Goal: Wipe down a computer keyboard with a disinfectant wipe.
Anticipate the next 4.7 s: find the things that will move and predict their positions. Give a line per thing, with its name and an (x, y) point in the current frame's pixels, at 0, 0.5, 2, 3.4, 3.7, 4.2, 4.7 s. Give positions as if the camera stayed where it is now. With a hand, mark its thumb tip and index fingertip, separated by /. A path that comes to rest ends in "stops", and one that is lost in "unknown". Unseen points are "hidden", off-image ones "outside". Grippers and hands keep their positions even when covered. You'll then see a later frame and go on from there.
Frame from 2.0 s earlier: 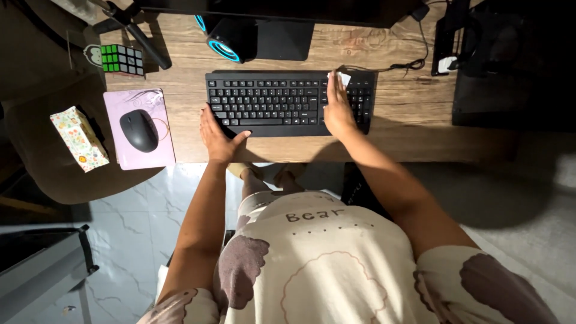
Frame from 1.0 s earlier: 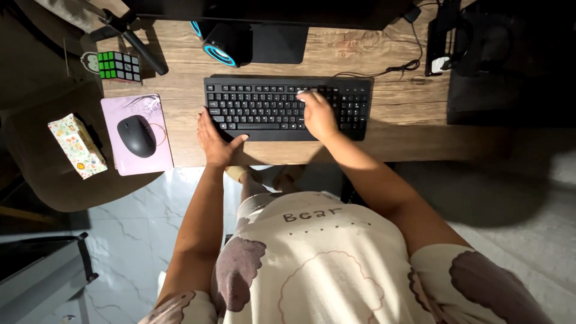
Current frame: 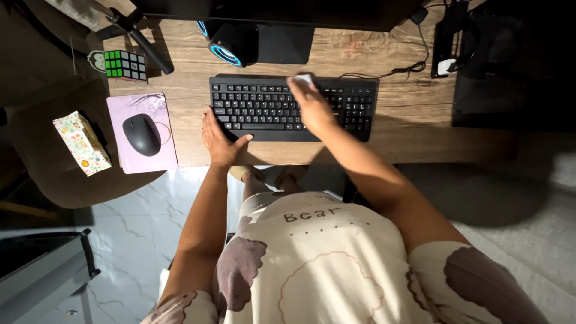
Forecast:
white disinfectant wipe: (304, 81) (356, 89) (366, 86) (320, 90) (322, 104) (329, 110) (321, 119)
right hand: (310, 102)/(290, 78) (362, 95)/(358, 85) (372, 93)/(367, 88) (324, 102)/(318, 97) (326, 116)/(322, 113) (334, 121)/(330, 118) (327, 127)/(322, 127)

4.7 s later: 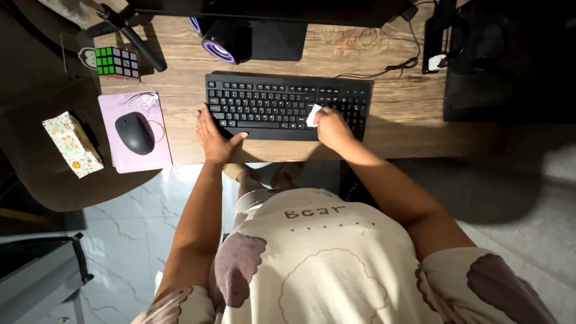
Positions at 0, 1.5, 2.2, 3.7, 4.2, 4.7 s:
white disinfectant wipe: (314, 115) (300, 125) (319, 118) (309, 86) (244, 83) (207, 85)
right hand: (320, 124)/(315, 123) (301, 137)/(297, 131) (321, 132)/(318, 125) (319, 105)/(302, 89) (265, 101)/(237, 89) (221, 103)/(200, 95)

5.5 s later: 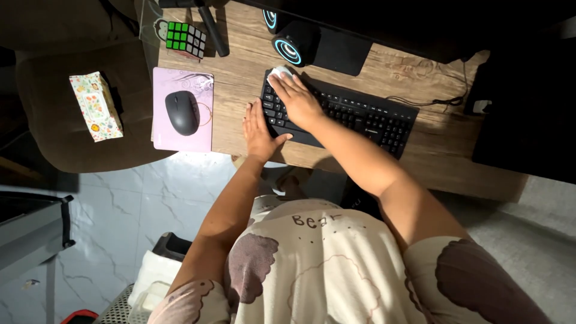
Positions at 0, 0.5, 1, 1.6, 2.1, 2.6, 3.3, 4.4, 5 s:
white disinfectant wipe: (280, 73) (271, 67) (289, 83) (345, 98) (350, 88) (346, 90) (347, 90) (333, 96) (371, 111)
right hand: (290, 98)/(270, 77) (281, 89)/(262, 67) (306, 104)/(282, 87) (359, 119)/(339, 104) (350, 113)/(342, 86) (347, 112)/(341, 86) (361, 115)/(337, 92) (339, 119)/(323, 102) (369, 110)/(371, 105)

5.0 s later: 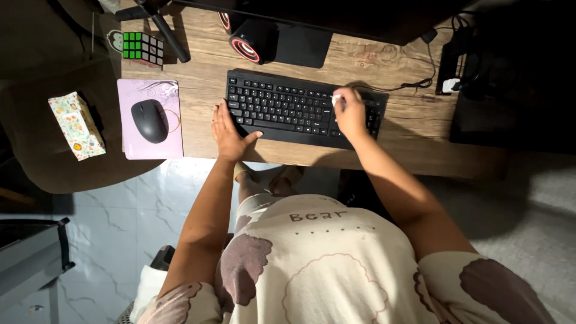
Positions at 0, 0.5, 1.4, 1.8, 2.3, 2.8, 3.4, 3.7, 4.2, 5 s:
white disinfectant wipe: (337, 100) (331, 100) (326, 114) (324, 116) (318, 110) (310, 112) (295, 98) (291, 104) (285, 99) (284, 110)
left hand: (261, 136)/(221, 101) (263, 137)/(221, 101) (262, 136)/(221, 101) (263, 137)/(222, 102) (262, 136)/(221, 100) (262, 136)/(221, 100) (261, 135)/(219, 100) (261, 135)/(219, 100) (262, 135)/(219, 100) (281, 113)/(276, 113)
right hand: (335, 99)/(335, 94) (330, 99)/(329, 94) (323, 94)/(323, 92) (320, 97)/(323, 94) (314, 90)/(317, 88) (303, 92)/(306, 90) (294, 74)/(294, 70) (283, 84)/(284, 82) (282, 80)/(283, 76) (310, 94)/(306, 74)

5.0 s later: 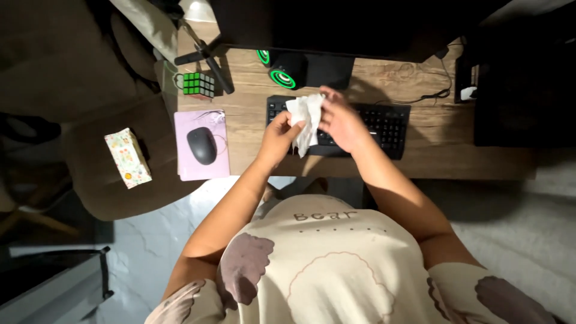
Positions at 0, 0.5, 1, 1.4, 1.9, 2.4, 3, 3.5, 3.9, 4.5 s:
white disinfectant wipe: (306, 121) (299, 132) (298, 141) (329, 121) (332, 117) (329, 117) (327, 103) (315, 107) (301, 108) (298, 98)
left hand: (303, 123)/(299, 124) (284, 126)/(286, 125) (284, 137)/(285, 141) (269, 145)/(270, 141) (260, 147)/(251, 139) stops
right hand: (330, 105)/(327, 88) (320, 127)/(318, 123) (300, 138)/(301, 134) (325, 114)/(329, 112) (324, 115)/(331, 103) (320, 112)/(327, 95) (319, 100)/(325, 94) (311, 105)/(318, 94) (295, 103)/(303, 92) (300, 101)/(296, 96)

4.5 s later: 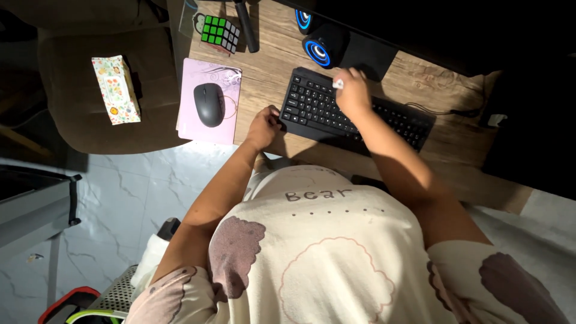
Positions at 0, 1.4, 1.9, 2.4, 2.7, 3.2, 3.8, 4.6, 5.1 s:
white disinfectant wipe: (338, 84) (315, 99) (353, 112) (373, 126) (337, 113) (284, 109) (317, 95) (301, 83) (301, 71)
left hand: (279, 127)/(276, 116) (287, 134)/(280, 122) (288, 133)/(278, 118) (290, 131)/(277, 117) (292, 132)/(281, 117) (286, 126)/(277, 108) (292, 132)/(281, 118) stops
right hand: (340, 87)/(336, 81) (313, 108)/(306, 96) (357, 122)/(353, 112) (370, 130)/(374, 120) (338, 115)/(340, 108) (289, 112)/(284, 108) (321, 101)/(318, 94) (306, 88)/(300, 76) (302, 75)/(301, 73)

